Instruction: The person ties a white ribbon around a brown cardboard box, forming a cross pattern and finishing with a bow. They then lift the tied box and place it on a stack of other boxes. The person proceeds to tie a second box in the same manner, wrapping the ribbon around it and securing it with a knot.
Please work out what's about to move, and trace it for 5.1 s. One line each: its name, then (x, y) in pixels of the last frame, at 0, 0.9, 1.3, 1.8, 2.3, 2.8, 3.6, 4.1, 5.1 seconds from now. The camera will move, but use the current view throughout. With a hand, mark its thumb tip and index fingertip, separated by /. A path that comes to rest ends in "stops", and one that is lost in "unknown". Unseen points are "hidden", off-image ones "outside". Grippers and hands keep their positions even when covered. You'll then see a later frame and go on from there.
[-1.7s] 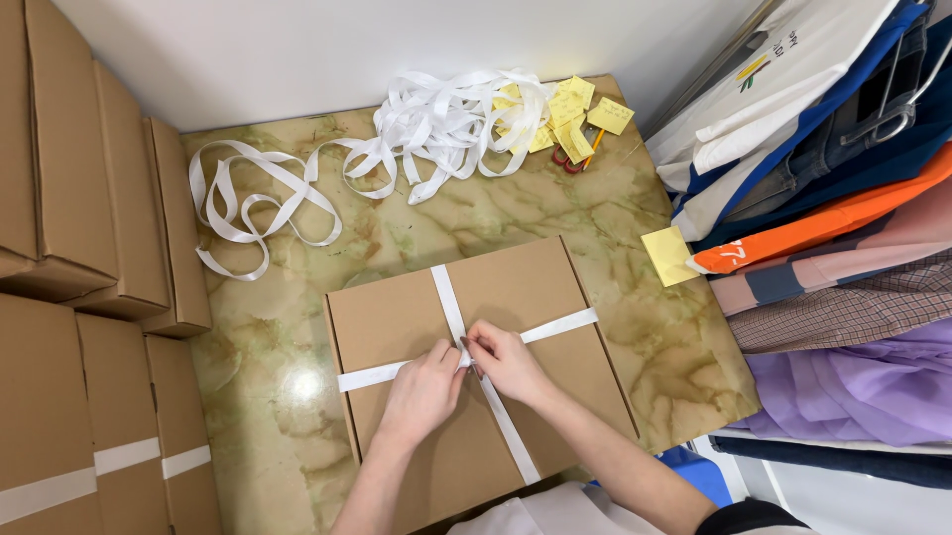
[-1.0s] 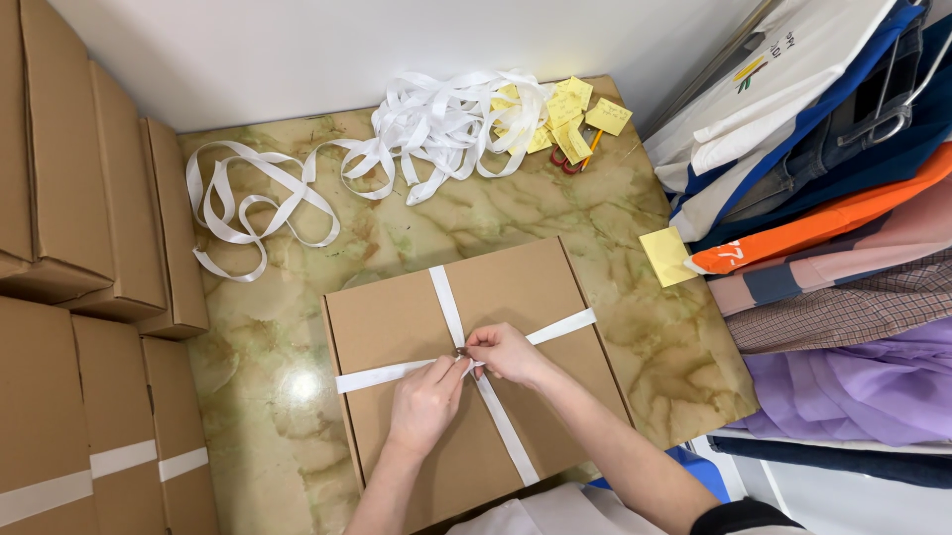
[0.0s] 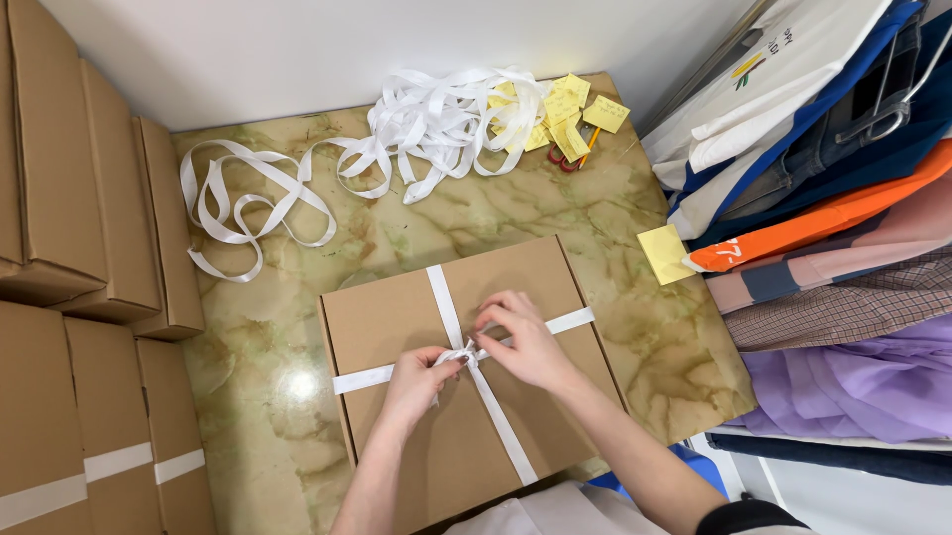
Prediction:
left hand: (459, 372)/(463, 367) (447, 353)/(461, 369) (441, 367)/(433, 382) (426, 378)/(428, 389) (431, 369)/(425, 369) (450, 361)/(444, 353) (440, 350)/(441, 357) (435, 351)/(438, 354) (377, 472)/(361, 446)
right hand: (478, 339)/(476, 332) (481, 367)/(489, 367) (501, 353)/(506, 356) (521, 340)/(519, 350) (509, 335)/(513, 328) (492, 378)/(488, 358) (484, 351)/(490, 355) (486, 349)/(488, 350) (599, 374)/(587, 362)

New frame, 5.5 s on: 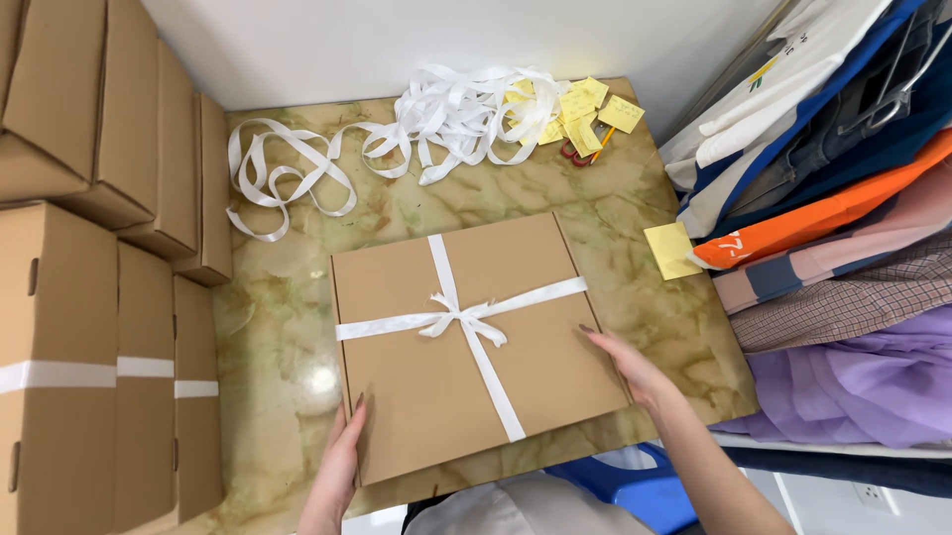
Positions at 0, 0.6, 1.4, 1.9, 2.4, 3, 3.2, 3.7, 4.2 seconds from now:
brown cardboard box with bow: (469, 342) (482, 355) (445, 462) outside outside outside outside outside outside
white ribbon with bow: (460, 315) (466, 298) (457, 328) (453, 368) (421, 424) (179, 494) (83, 494) outside outside
left hand: (361, 405)/(357, 390) (346, 460)/(348, 424) outside outside unknown
right hand: (586, 335)/(572, 330) (625, 370)/(615, 356) outside/(620, 518) outside outside outside unknown

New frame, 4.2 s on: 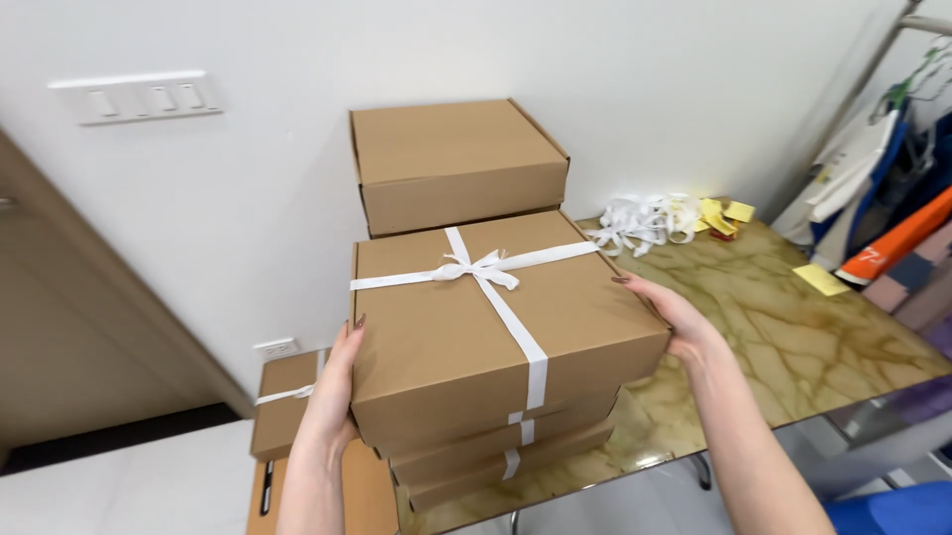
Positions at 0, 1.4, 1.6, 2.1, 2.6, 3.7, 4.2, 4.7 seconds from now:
brown cardboard box with bow: (498, 324) (456, 325) (460, 305) stops
white ribbon with bow: (472, 269) (449, 277) stops
long white ribbon: hidden hidden hidden hidden hidden hidden (690, 193) (661, 193)
left hand: (360, 324)/(349, 321) (412, 313)/(361, 291) (526, 292)/(496, 258) (770, 337)/(749, 306) (729, 295)/(703, 279) (698, 268)/(670, 255) (667, 293)/(639, 278) (666, 290)/(643, 264)
right hand: (623, 284)/(610, 270) (604, 278)/(609, 256) (654, 281)/(646, 267) (801, 326)/(799, 314) (772, 276)/(769, 268) (723, 231)/(716, 224) (680, 195)/(678, 198) (654, 195)/(657, 196)

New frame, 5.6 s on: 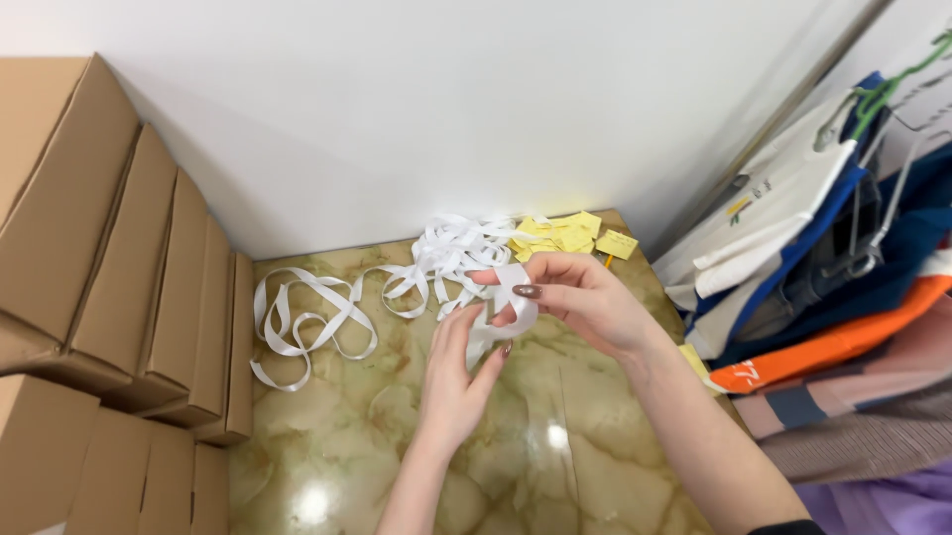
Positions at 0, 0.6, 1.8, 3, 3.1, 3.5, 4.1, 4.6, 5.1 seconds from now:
long white ribbon: (503, 305) (497, 341) (443, 365) (499, 434) (497, 434) (469, 426) (442, 440) (484, 424) (489, 432)
left hand: (500, 347)/(486, 309) (417, 373)/(432, 386) outside/(13, 462) (408, 445)/(405, 414) (409, 441)/(407, 412) (414, 431)/(410, 425) (405, 471)/(408, 475) (411, 482)/(406, 491) (406, 477)/(401, 489)
right hand: (526, 291)/(531, 304) (614, 277)/(613, 281) (851, 197)/(855, 222) (591, 396)/(621, 372) (554, 393)/(569, 368) (471, 406)/(465, 402) (421, 309)/(423, 315) (554, 347)/(553, 331) (587, 368)/(583, 371)

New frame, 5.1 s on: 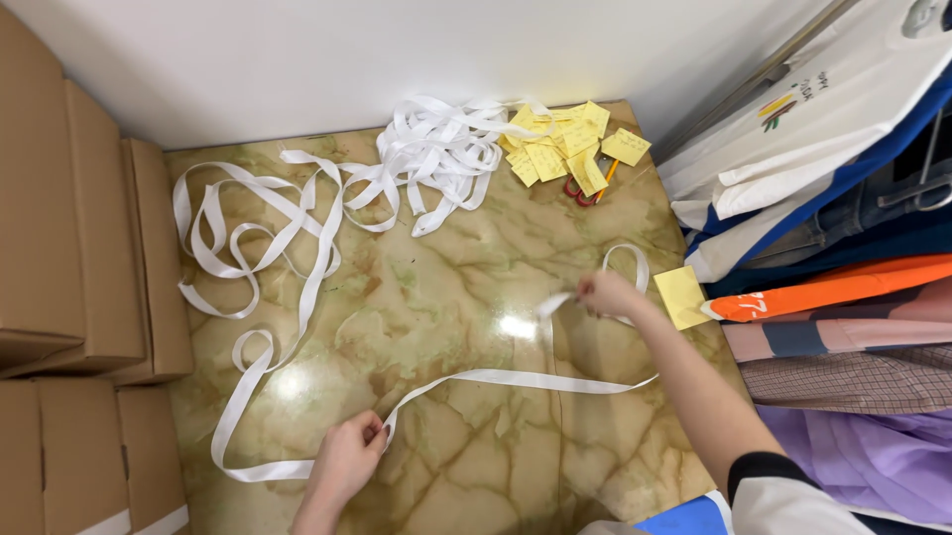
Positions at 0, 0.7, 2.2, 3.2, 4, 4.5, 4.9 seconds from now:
long white ribbon: (476, 376) (476, 380) (487, 406) (500, 411) (485, 414) (465, 414) (440, 432)
left hand: (383, 431)/(379, 445) (377, 432)/(378, 444) (436, 490)/(409, 450) (413, 485)/(393, 443) (407, 483)/(389, 441) (405, 473)/(379, 432) (386, 458)/(347, 408)
right hand: (586, 302)/(580, 305) (565, 378)/(560, 356) (549, 422)/(554, 379) (651, 369)/(670, 348) (568, 392)/(589, 355) (563, 377)/(581, 343) (530, 347)/(544, 296)

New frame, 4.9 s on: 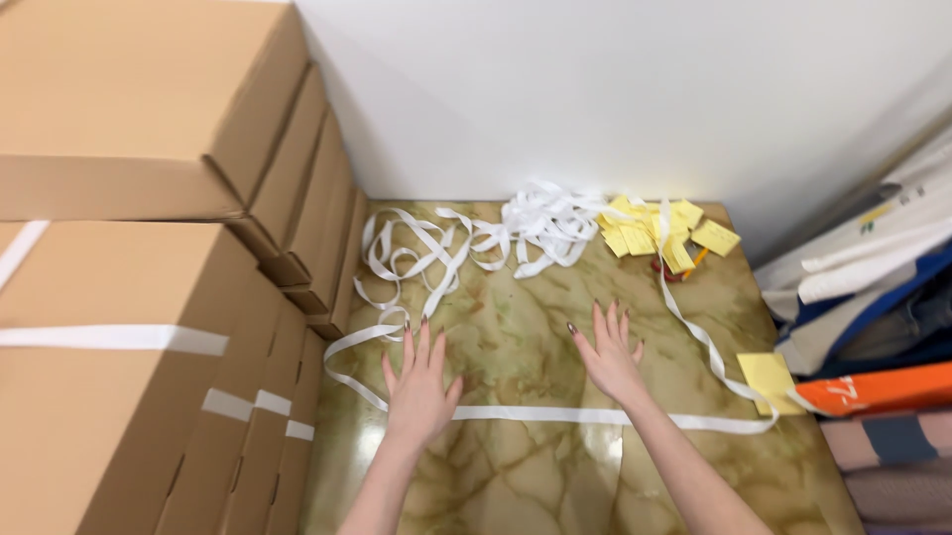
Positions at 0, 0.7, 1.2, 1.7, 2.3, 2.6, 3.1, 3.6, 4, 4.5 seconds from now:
plain brown cardboard box: (141, 101) (141, 101) (141, 101) (141, 101) (141, 101) (141, 101) (131, 118) (145, 124) (106, 126) (83, 199)
left hand: (457, 378)/(441, 334) (426, 348)/(395, 297) (310, 376)/(284, 311) (66, 361)/(36, 299) outside outside outside outside outside outside
right hand: (576, 330)/(596, 304) (501, 298)/(520, 261) (361, 302)/(400, 262) (200, 300)/(268, 245) (69, 208)/(165, 153) (28, 149)/(156, 138) (92, 118)/(169, 118) (127, 114)/(174, 116) (72, 137)/(84, 135) (143, 308)/(161, 292)

